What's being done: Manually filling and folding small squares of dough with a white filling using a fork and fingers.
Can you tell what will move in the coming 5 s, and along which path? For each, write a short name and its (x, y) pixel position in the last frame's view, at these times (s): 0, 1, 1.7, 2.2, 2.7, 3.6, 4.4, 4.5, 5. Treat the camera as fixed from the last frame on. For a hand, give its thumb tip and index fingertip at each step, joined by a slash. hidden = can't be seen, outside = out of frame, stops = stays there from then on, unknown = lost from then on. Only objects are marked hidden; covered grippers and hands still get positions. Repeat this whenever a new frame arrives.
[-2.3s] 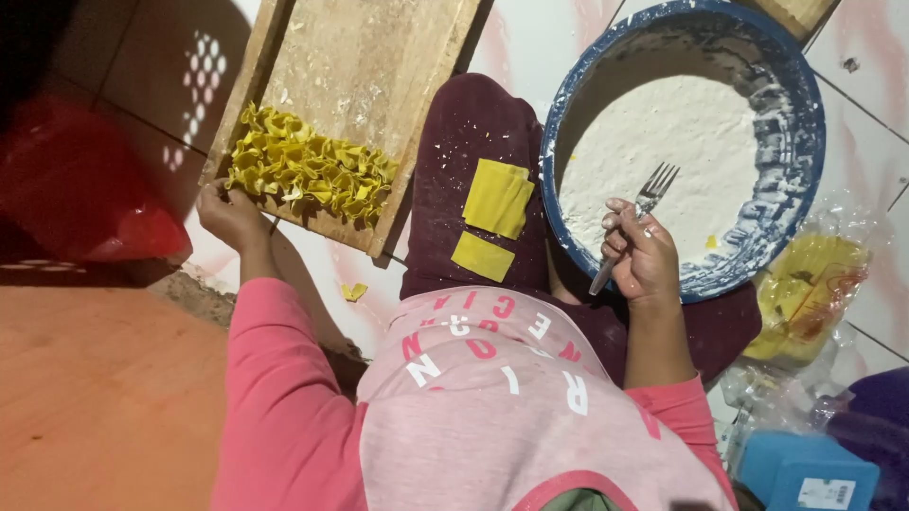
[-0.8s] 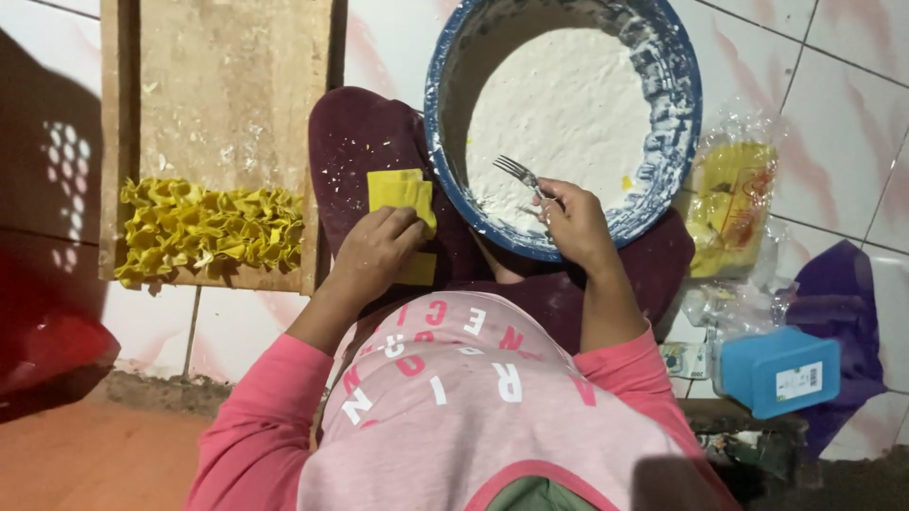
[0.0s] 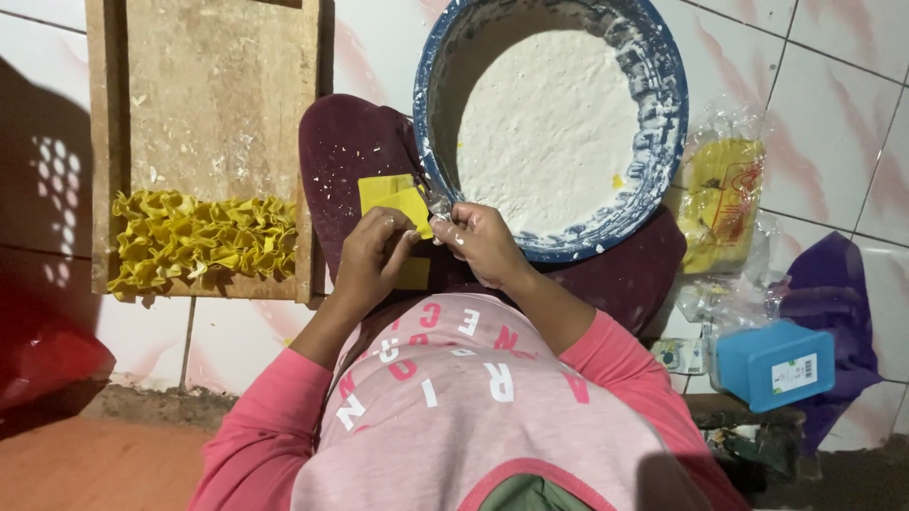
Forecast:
metal fork: (446, 221) (450, 222) (514, 197) (560, 228) (569, 227) (571, 236) (563, 236) (561, 235) (523, 216)
yellow dough square: (406, 209) (375, 207) (374, 196) (413, 200) (404, 204) (409, 202) (410, 202) (408, 202) (421, 201)
left hand: (415, 232)/(410, 235) (358, 207)/(362, 211) (355, 205)/(357, 183) (394, 183)/(394, 195) (377, 192)/(383, 194) (387, 187)/(397, 185) (386, 186)/(397, 184) (381, 191)/(391, 187) (398, 181)/(415, 168)
right hand: (433, 226)/(442, 234) (434, 223)/(436, 231) (511, 216)/(495, 209) (555, 224)/(533, 224) (562, 227)/(543, 232) (562, 231)/(550, 239) (551, 232)/(541, 241) (545, 232)/(539, 240) (523, 222)/(515, 211)

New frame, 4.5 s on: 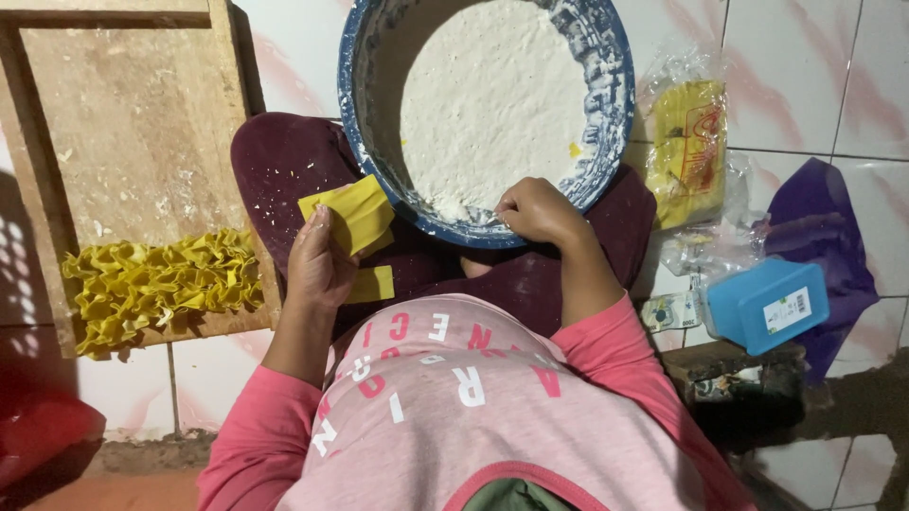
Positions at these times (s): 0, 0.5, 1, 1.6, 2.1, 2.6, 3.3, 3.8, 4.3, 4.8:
metal fork: (525, 216) (476, 206) (434, 216) (497, 200) (507, 209) (479, 201) (464, 191) (448, 237) (443, 238) (455, 225)
yellow dough square: (359, 212) (367, 211) (384, 220) (339, 204) (346, 204) (349, 208) (369, 222) (397, 229) (401, 253) (404, 239)
left hand: (325, 207)/(336, 200) (335, 197)/(353, 178) (345, 209)/(360, 202) (294, 201)/(318, 191) (301, 200)/(326, 192) (309, 207)/(333, 198) (327, 211)/(350, 202) (358, 210)/(396, 197) (394, 216)/(418, 235) (392, 231)/(412, 216)
right hand: (509, 215)/(504, 224) (477, 213)/(466, 203) (435, 220)/(428, 216) (501, 205)/(495, 201) (500, 210)/(492, 217) (482, 207)/(473, 202) (465, 197)/(457, 192) (426, 242)/(416, 230) (416, 248)/(408, 225) (425, 231)/(427, 226)

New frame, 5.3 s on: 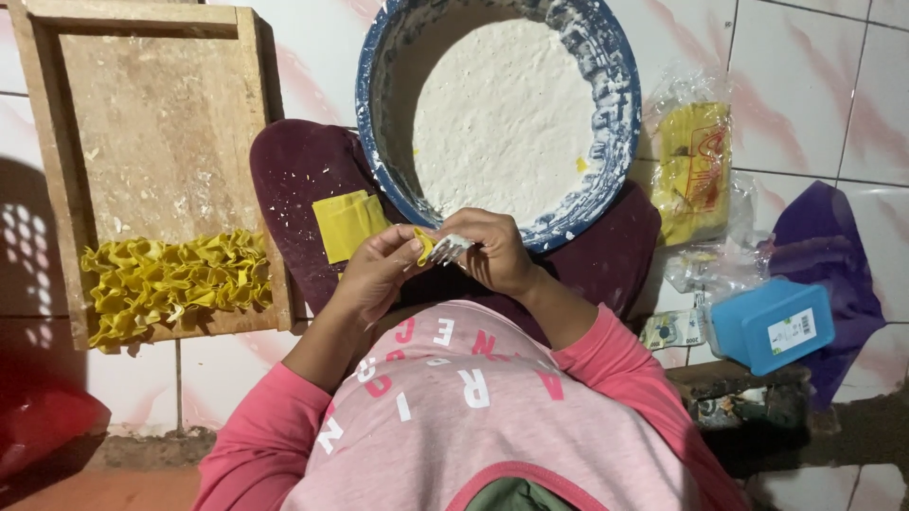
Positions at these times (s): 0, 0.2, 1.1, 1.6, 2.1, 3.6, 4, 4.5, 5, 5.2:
metal fork: (466, 241) (463, 246) (461, 245) (480, 222) (483, 223) (453, 232) (496, 200) (478, 205) stops
yellow dough square: (423, 246) (424, 247) (428, 249) (427, 239) (433, 239) (432, 239) (391, 230) (261, 255) (203, 333) (207, 329)
left hand: (423, 242)/(429, 232) (429, 243)/(429, 234) (429, 247)/(435, 238) (409, 238)/(418, 226) (420, 241)/(424, 230) (427, 252)/(430, 216) (394, 231)/(391, 220) (265, 254)/(257, 251) (215, 323)/(204, 329) (224, 322)/(213, 325)
right hand: (430, 244)/(431, 240) (428, 248)/(425, 237) (426, 241)/(431, 244) (455, 213)/(451, 232) (448, 226)/(450, 230) (435, 239)/(438, 233) (478, 183)/(469, 197) (464, 187)/(452, 193) stops

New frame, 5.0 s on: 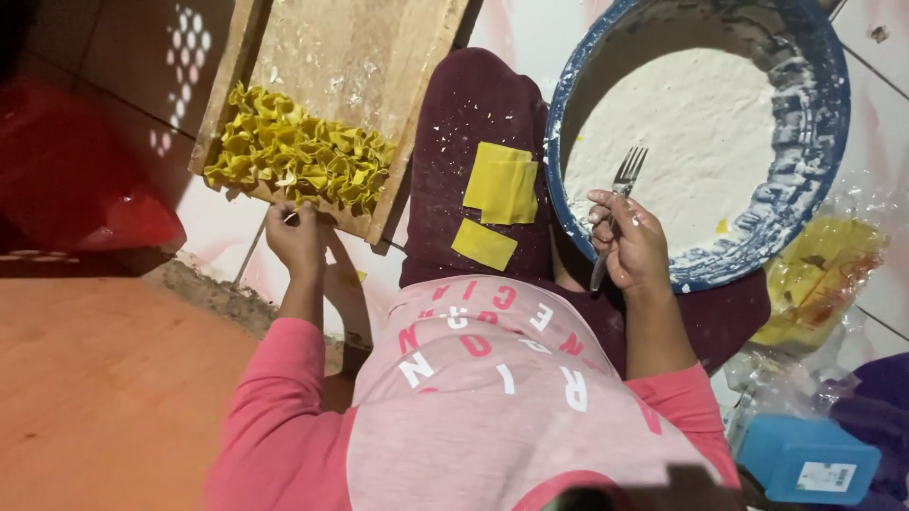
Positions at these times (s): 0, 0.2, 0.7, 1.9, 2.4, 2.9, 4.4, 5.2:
metal fork: (615, 216) (615, 217) (615, 218) (657, 210) (652, 212) (687, 207) (668, 202) (670, 201)
yellow dough square: (294, 210) (298, 209) (291, 189) hidden hidden hidden hidden hidden
yellow dough square: (503, 183) (503, 183) (503, 183) (517, 182) (548, 127) (553, 118) stops
left hand: (307, 206)/(296, 207) (314, 209)/(305, 207) (308, 202)/(301, 195) (530, 209)/(528, 207) (529, 106)/(542, 108) (543, 102)/(548, 98) (546, 105)/(552, 99) (552, 105)/(559, 97)
right hand: (616, 195)/(594, 194) (615, 196)/(594, 196) (616, 197)/(595, 196) (638, 220)/(635, 206) (653, 219)/(654, 189) (675, 200)/(690, 187) (646, 191)/(645, 177) (652, 189)/(651, 183)

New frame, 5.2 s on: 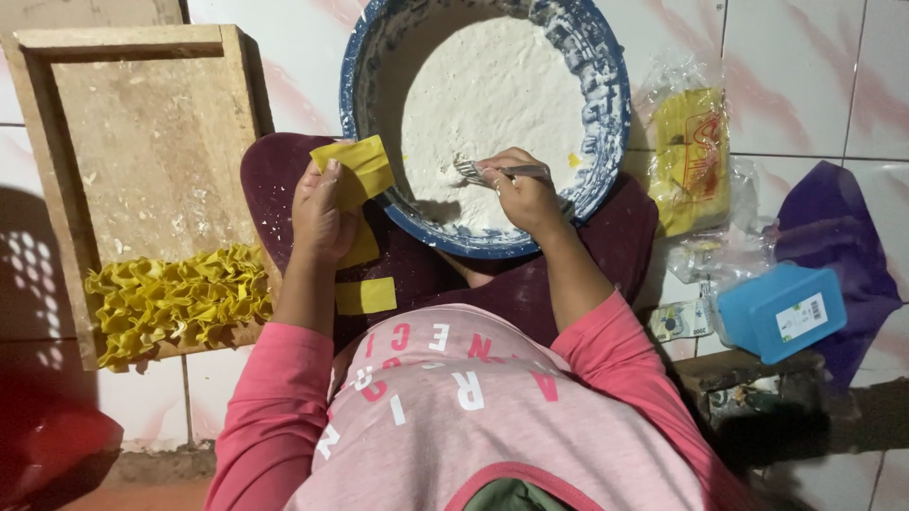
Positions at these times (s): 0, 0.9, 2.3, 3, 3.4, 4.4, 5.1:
metal fork: (503, 172) (498, 163) (458, 219) (490, 208) (467, 224) (477, 219) (472, 234)
yellow dough square: (355, 169) (356, 170) (382, 186) (387, 190) (419, 212) (426, 209) (428, 221)
left hand: (338, 158)/(343, 147) (333, 159)/(347, 140) (343, 177)/(365, 170) (344, 174)/(376, 165) (393, 180)/(431, 190) (417, 216)/(431, 198) (429, 219)/(428, 207)
right hand: (482, 171)/(478, 166) (485, 158)/(477, 157) (436, 222)/(431, 214) (477, 188)/(456, 187) (432, 209)/(429, 205) (441, 203)/(442, 198) (434, 217)/(429, 218)

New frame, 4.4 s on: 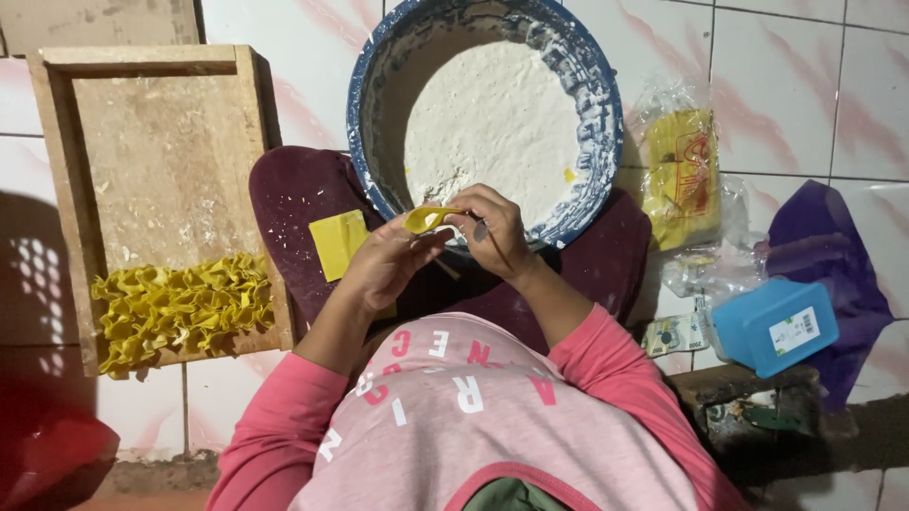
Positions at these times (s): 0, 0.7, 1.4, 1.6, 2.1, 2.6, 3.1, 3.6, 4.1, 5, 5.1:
metal fork: (479, 229) (473, 243) (487, 223) (482, 216) (465, 230) (475, 225) (462, 239) (501, 207) (493, 195) (503, 189) (506, 186)
yellow dough square: (429, 219) (431, 230) (429, 223) (429, 227) (433, 222) (446, 220) (430, 233) (290, 261) (161, 368) (170, 355) (165, 347)
left hand: (420, 225)/(434, 209) (432, 229)/(431, 217) (418, 226)/(422, 213) (419, 227)/(422, 214) (429, 222)/(426, 207) (439, 235)/(444, 208) (435, 241)/(437, 210) (297, 266)/(288, 261) (170, 364)/(158, 370) (183, 349)/(170, 355) (184, 339)/(162, 344)
right hand: (444, 213)/(445, 208) (437, 226)/(432, 227) (452, 208)/(443, 203) (449, 211)/(446, 210) (436, 228)/(440, 211) (451, 222)/(446, 211) (440, 224)/(433, 223) (505, 190)/(476, 172) (506, 174)/(484, 177) (521, 169)/(496, 177) (529, 166)/(502, 174)

